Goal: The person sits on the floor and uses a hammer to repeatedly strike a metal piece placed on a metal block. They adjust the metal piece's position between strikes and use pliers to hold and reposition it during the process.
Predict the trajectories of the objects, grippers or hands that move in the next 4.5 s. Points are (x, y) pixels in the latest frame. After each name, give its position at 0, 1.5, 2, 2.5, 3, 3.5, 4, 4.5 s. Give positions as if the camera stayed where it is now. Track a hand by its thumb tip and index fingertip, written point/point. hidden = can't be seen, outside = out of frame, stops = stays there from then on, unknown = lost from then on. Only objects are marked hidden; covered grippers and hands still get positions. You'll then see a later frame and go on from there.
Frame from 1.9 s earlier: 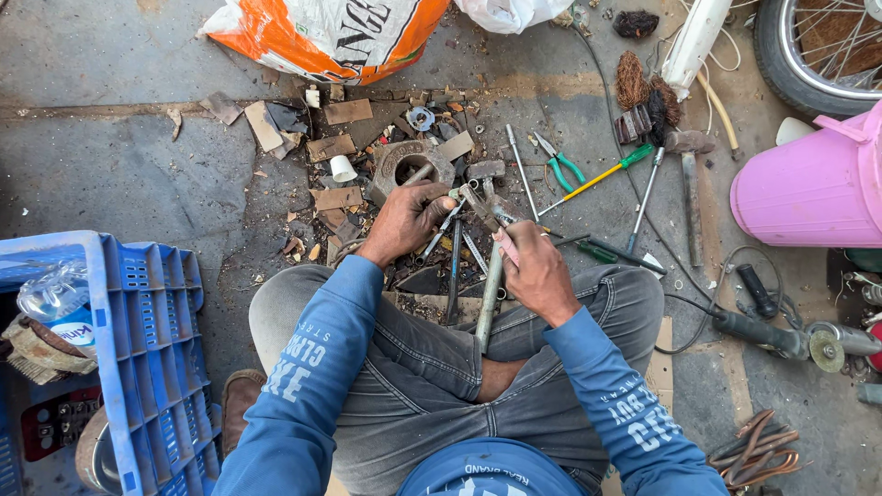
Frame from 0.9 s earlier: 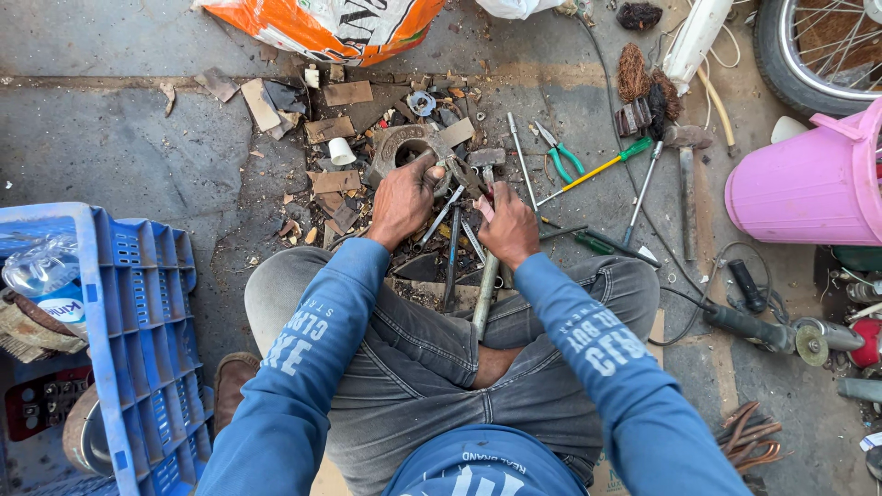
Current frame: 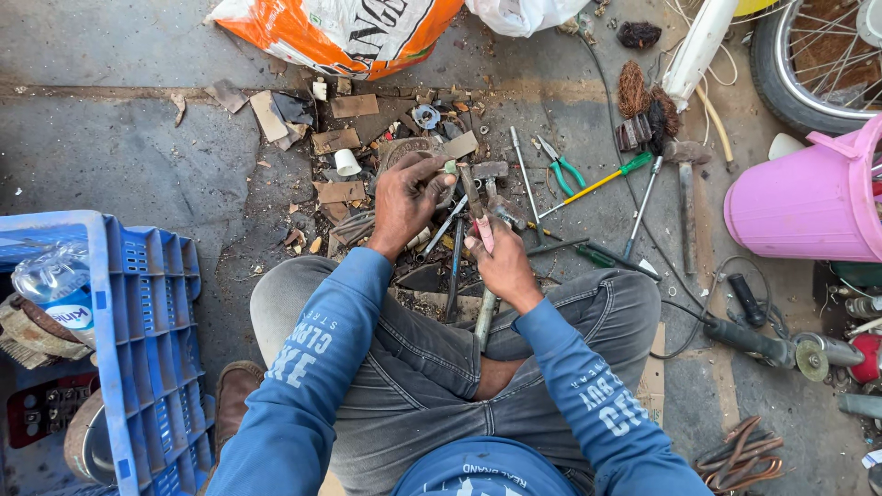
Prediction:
pliers with pink and red handles: (478, 215) (477, 225) (482, 234) (484, 226) (467, 237) (476, 238) (487, 236) (521, 245)
coiled copper tube with end fitting: (379, 209) (365, 203) (371, 200) (403, 203) (382, 220) (384, 226) (390, 229) (423, 247)
left hand: (453, 177)/(446, 158) (455, 185)/(453, 166) (449, 198)/(450, 179) (444, 190)/(441, 184) (443, 187)/(439, 187) (461, 201)/(454, 194) (467, 212)/(459, 186) (491, 212)/(483, 235)
right hand: (469, 241)/(475, 228) (462, 253)/(471, 246) (473, 262)/(480, 253) (468, 251)/(471, 249) (452, 260)/(468, 228) (462, 263)/(483, 217) (475, 268)/(475, 253) (521, 269)/(528, 225)

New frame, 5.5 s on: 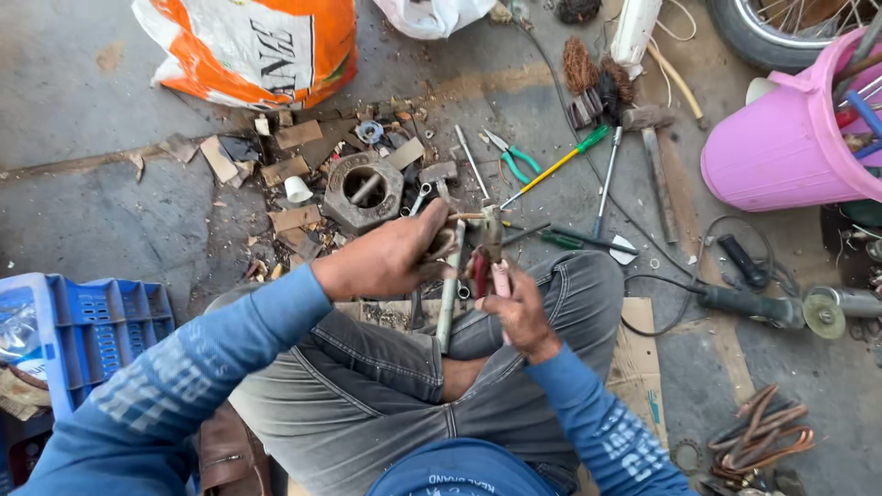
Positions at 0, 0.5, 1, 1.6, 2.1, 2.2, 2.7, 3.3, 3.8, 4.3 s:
pliers with pink and red handles: (491, 258) (455, 279) (458, 268) (456, 278) (442, 289) (443, 288) (437, 298) (450, 277) (467, 279) (448, 286)
coiled copper tube with end fitting: (413, 248) (312, 251) (334, 278) (309, 272) (319, 256) (319, 264) (326, 266) (340, 288) (351, 298) (402, 279)
left hand: (453, 275)/(454, 214) (391, 233)/(399, 203) (407, 264)/(404, 244) (383, 254)/(401, 228) (401, 273)/(377, 245) (403, 270)/(379, 245) (403, 264)/(373, 244) (418, 292)/(398, 256) (418, 295)/(418, 251) (426, 292)/(409, 257)
right hand: (483, 301)/(472, 263) (451, 316)/(434, 290) (451, 298)/(438, 283) (447, 301)/(430, 286) (445, 301)/(426, 296) (446, 297)/(429, 292) (439, 313)/(421, 305) (434, 300)/(439, 284) (452, 289)/(438, 280) (438, 336)/(432, 303)

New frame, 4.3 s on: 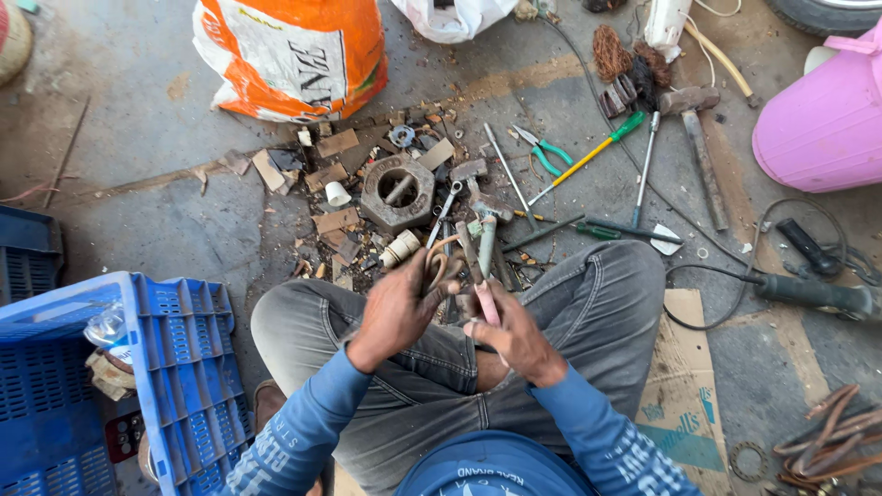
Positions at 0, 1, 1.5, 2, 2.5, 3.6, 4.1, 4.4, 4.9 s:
pliers with pink and red handles: (478, 280) (512, 286) (496, 279) (496, 281) (526, 247) (538, 219) stops
hammer with pale green metal handle: (487, 245) (487, 245) (487, 245) (487, 245) (487, 245) (487, 245) (425, 254) (334, 209) (269, 211)
coiled copper tube with end fitting: (433, 273) (399, 275) (415, 282) (420, 280) (401, 257) (366, 209) (322, 234) (317, 239) (316, 240)
left hand: (456, 285)/(439, 252) (395, 261)/(415, 246) (452, 317)/(438, 263) (450, 298)/(434, 260) (418, 226)/(425, 220) (384, 222)/(353, 212) (366, 230)/(337, 228) (367, 230)/(337, 238) (368, 237)/(341, 236)
right hand: (470, 328)/(464, 297) (519, 322)/(526, 285) (513, 307)/(521, 248) (511, 319)/(510, 266) (529, 241)/(516, 230) (514, 236)/(542, 224) (497, 247)/(496, 258) (463, 247)/(471, 223) (438, 242)/(419, 207)

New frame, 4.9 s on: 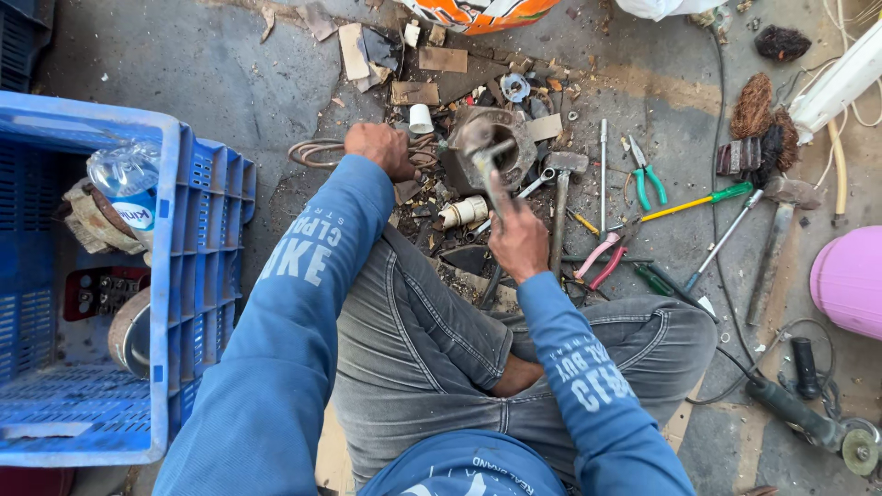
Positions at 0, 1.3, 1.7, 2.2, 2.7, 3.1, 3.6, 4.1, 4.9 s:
hammer with pale green metal handle: (492, 176) (497, 173) (508, 169) (494, 179) (508, 179) (495, 183) (490, 183) stops
left hand: (418, 174)/(388, 157) (414, 166)/(393, 150) (410, 160)/(389, 149) (413, 169)/(386, 155) (402, 146)/(406, 128) (412, 151)/(390, 155) (414, 152)/(391, 163) (422, 159)/(409, 170) (418, 162)/(404, 173)
right hand: (493, 215)/(495, 171) (495, 210)/(507, 170) (499, 211)/(514, 172) (486, 212)/(493, 170) (495, 206)/(513, 162) (490, 215)/(494, 178) (489, 223)/(492, 186) (490, 223)/(485, 178) (490, 225)/(493, 184)

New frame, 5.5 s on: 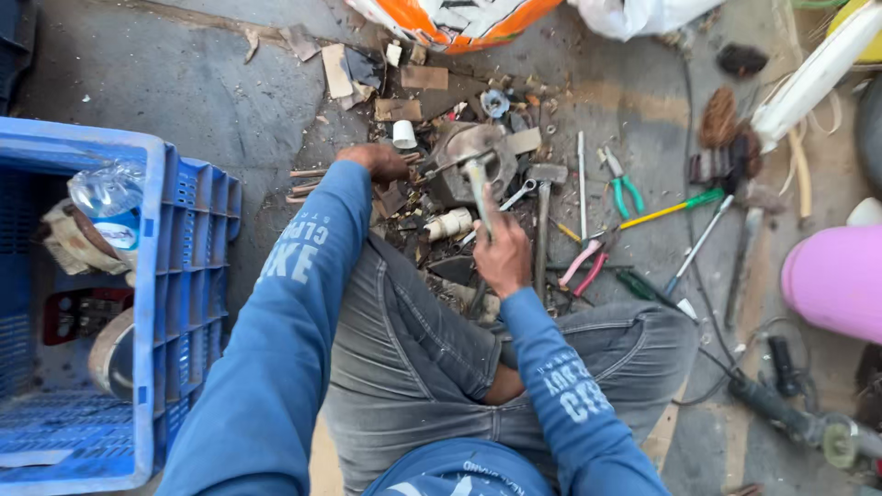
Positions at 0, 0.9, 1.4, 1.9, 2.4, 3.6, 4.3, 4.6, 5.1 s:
hammer with pale green metal handle: (480, 185) (471, 176) (489, 168) (483, 170) (471, 177) (475, 198) (472, 197) (473, 198) (531, 254)
coiled copper tube with end fitting: (356, 175) (356, 181) (362, 176) (361, 176) (358, 174) (355, 172) (358, 167) (360, 166) (438, 154)
left hand: (409, 177)/(395, 185) (409, 172)/(390, 171) (410, 167)/(399, 154) (407, 170)/(395, 157) (406, 167)/(391, 164) (408, 185)/(386, 175) (412, 188)/(392, 171) (410, 188)/(391, 171) (452, 173)/(436, 153)
right hand: (480, 222)/(489, 181) (475, 220)/(480, 177) (483, 215)/(496, 176) (481, 222)/(489, 179) (471, 219)/(477, 178) (479, 235)/(481, 199) (477, 237)/(476, 200) (478, 239)/(480, 202) (525, 240)/(520, 242)

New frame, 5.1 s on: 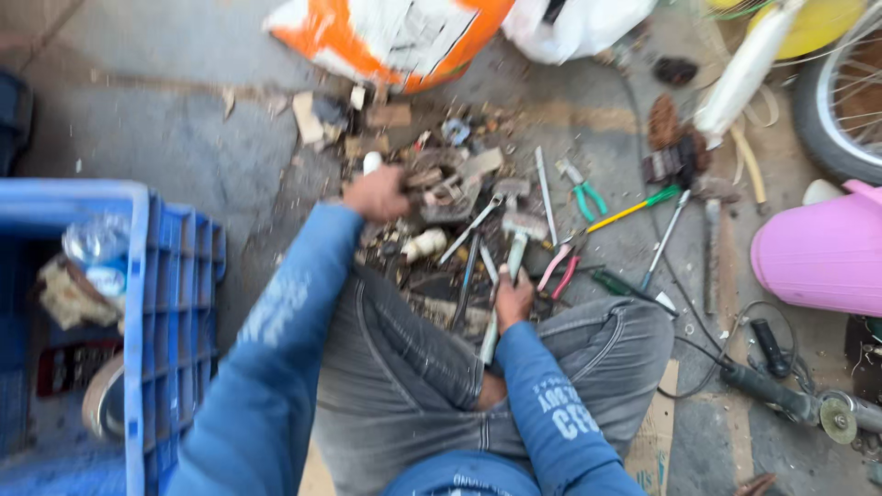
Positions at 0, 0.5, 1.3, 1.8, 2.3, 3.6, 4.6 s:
hammer with pale green metal handle: (510, 269) (524, 302) stops
coiled copper tube with end fitting: (409, 185) (468, 225) (486, 240) (472, 247) (467, 262) (475, 267) (403, 201)
left hand: (423, 200)/(408, 184) (483, 243)/(463, 213) (484, 257)/(471, 234) (478, 270)/(472, 257) (477, 279)/(472, 241) (494, 296)/(468, 261) (389, 211)/(387, 199)
right hand: (502, 256)/(498, 260) (495, 233)/(500, 226) (525, 234)/(518, 223) (528, 239)/(503, 236) (480, 289)/(491, 262) (504, 270)/(505, 263) (508, 264)/(516, 257)

